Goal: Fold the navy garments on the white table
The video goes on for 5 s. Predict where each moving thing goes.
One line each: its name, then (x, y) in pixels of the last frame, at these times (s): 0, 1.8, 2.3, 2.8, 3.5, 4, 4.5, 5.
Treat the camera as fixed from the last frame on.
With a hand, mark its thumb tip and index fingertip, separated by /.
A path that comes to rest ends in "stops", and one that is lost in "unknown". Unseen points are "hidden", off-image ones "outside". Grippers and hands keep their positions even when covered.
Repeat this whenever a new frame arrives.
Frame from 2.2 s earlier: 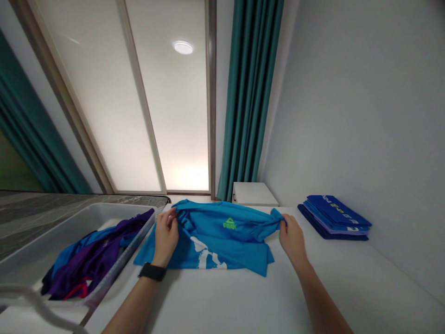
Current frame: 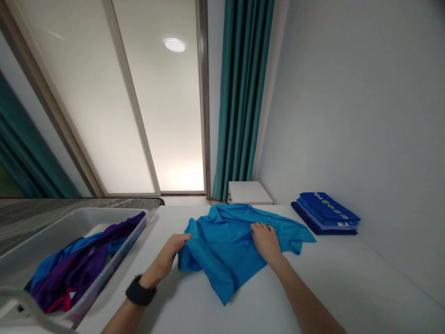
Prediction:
turquoise T-shirt with green logo: (233, 245) (195, 254) (84, 223) (64, 240) stops
royal blue printed jersey: (328, 208) (328, 208) (328, 208) (328, 208) (327, 202) (319, 197) (213, 243) (220, 242)
left hand: (188, 236)/(186, 251) (195, 248)/(195, 235) (84, 225)/(79, 205) (199, 242)/(203, 236) (222, 252)/(227, 254) (222, 252)/(226, 253) (222, 253)/(216, 226) (206, 231)/(214, 227)
right hand: (254, 232)/(251, 230) (209, 252)/(199, 238) (209, 264)/(203, 262) (217, 254)/(210, 255) (319, 214)/(323, 206) (313, 199)/(313, 205) (230, 233)/(221, 226) (243, 246)/(238, 240)

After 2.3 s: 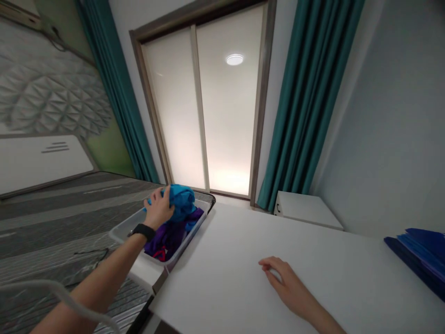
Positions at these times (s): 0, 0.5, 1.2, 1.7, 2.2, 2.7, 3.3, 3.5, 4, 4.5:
turquoise T-shirt with green logo: (178, 202) (168, 211) stops
royal blue printed jersey: (428, 247) (428, 247) outside outside (302, 250) (313, 251) (311, 250) (319, 257) (292, 271) (321, 278)
left hand: (175, 204)/(173, 189) (257, 245)/(260, 241) (280, 265)/(285, 269) (279, 264)/(284, 268) (283, 266)/(274, 235) (266, 237)/(272, 235) (257, 229)/(261, 232) (252, 221)/(254, 227) (239, 216)/(240, 211) (280, 270)/(291, 264)
right hand: (267, 271)/(259, 267) (276, 264)/(266, 262) outside outside/(442, 251) (295, 247)/(280, 236) (310, 267)/(304, 259) (305, 262)/(299, 253) (321, 251)/(313, 249) (326, 221)/(320, 212) (299, 290)/(286, 271)

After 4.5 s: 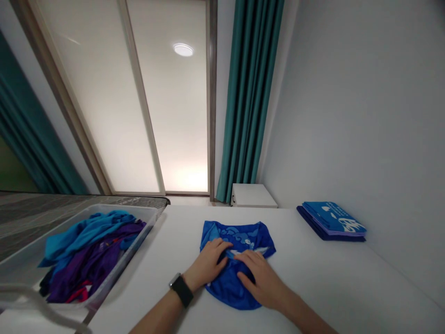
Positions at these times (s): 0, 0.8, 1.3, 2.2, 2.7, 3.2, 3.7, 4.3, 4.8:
royal blue printed jersey: (235, 260) (219, 245) (248, 244) (243, 261) (229, 242) (231, 262) (232, 271) (154, 217) (76, 235)
left hand: (227, 258)/(237, 249) (204, 238)/(208, 228) (164, 219)/(169, 215) (232, 267)/(231, 257) (206, 221)/(205, 228) (203, 224)/(201, 230) (229, 292)/(233, 242) (153, 219)/(152, 201) (120, 236)/(118, 221)
right hand: (242, 269)/(233, 257) (228, 269)/(226, 261) (296, 208)/(288, 204) (271, 235)/(264, 231) (254, 251)/(248, 231) unknown

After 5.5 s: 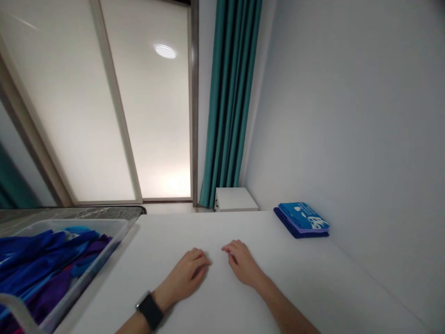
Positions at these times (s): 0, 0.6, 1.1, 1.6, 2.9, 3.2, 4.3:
blue marathon T-shirt with white print: (304, 216) (304, 213) (251, 227) (195, 237) (194, 263) (199, 273) (205, 271)
lavender T-shirt: (304, 230) (289, 238) (274, 246) (188, 223) stops
folded navy garment: (296, 234) (287, 221) (240, 250) (196, 273) stops
left hand: (206, 266)/(212, 266) (207, 266)/(213, 267) (197, 253)/(203, 243) (185, 248)/(192, 238) (189, 255)/(193, 252) (181, 261)/(188, 254) (183, 247)/(195, 237)
right hand: (232, 253)/(223, 250) (298, 225)/(300, 218) (243, 240)/(242, 240) (210, 247)/(204, 244) (218, 249)/(209, 248) (220, 298)/(217, 304) (232, 204)/(230, 211)

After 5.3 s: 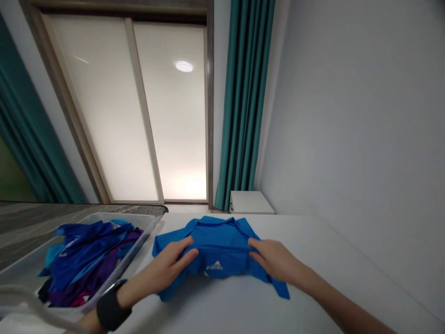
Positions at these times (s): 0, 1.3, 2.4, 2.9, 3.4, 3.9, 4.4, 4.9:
blue marathon T-shirt with white print: (218, 250) (203, 211) (220, 241) (218, 252) (127, 216) (125, 234) stops
lavender T-shirt: (206, 221) (206, 221) (206, 221) (206, 221) (206, 221) (206, 221) (213, 238) (223, 245)
left hand: (198, 252)/(197, 260) (188, 169)/(189, 168) (213, 216)/(214, 207) (218, 261)/(219, 228) (127, 225)/(119, 203) (170, 234)/(175, 227) (196, 238)/(200, 235) (204, 247)/(206, 231)
right hand: (253, 253)/(250, 254) (236, 217)/(227, 213) (232, 234)/(234, 215) (222, 246)/(223, 232) (207, 269)/(201, 258) (219, 254)/(214, 249) (224, 255)/(219, 246) (236, 233)/(232, 232)

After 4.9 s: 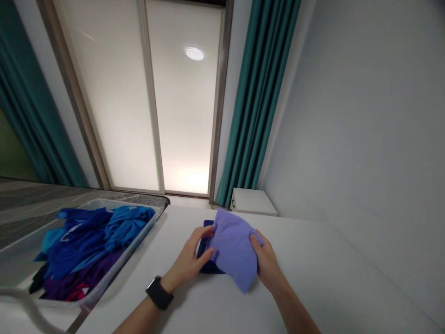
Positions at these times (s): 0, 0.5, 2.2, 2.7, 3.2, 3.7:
lavender T-shirt: (234, 248) (234, 252) (226, 261) (219, 283) (225, 280) (224, 269)
left hand: (213, 248)/(215, 230) (220, 254)/(224, 245) (181, 224)/(183, 228) (187, 229)/(189, 223) (204, 246)/(209, 242) (193, 207)/(194, 199)
right hand: (248, 235)/(241, 233) (248, 238)/(245, 228) (224, 285)/(216, 278) (239, 285)/(226, 266) (253, 220)/(250, 221) (256, 205)/(253, 206)

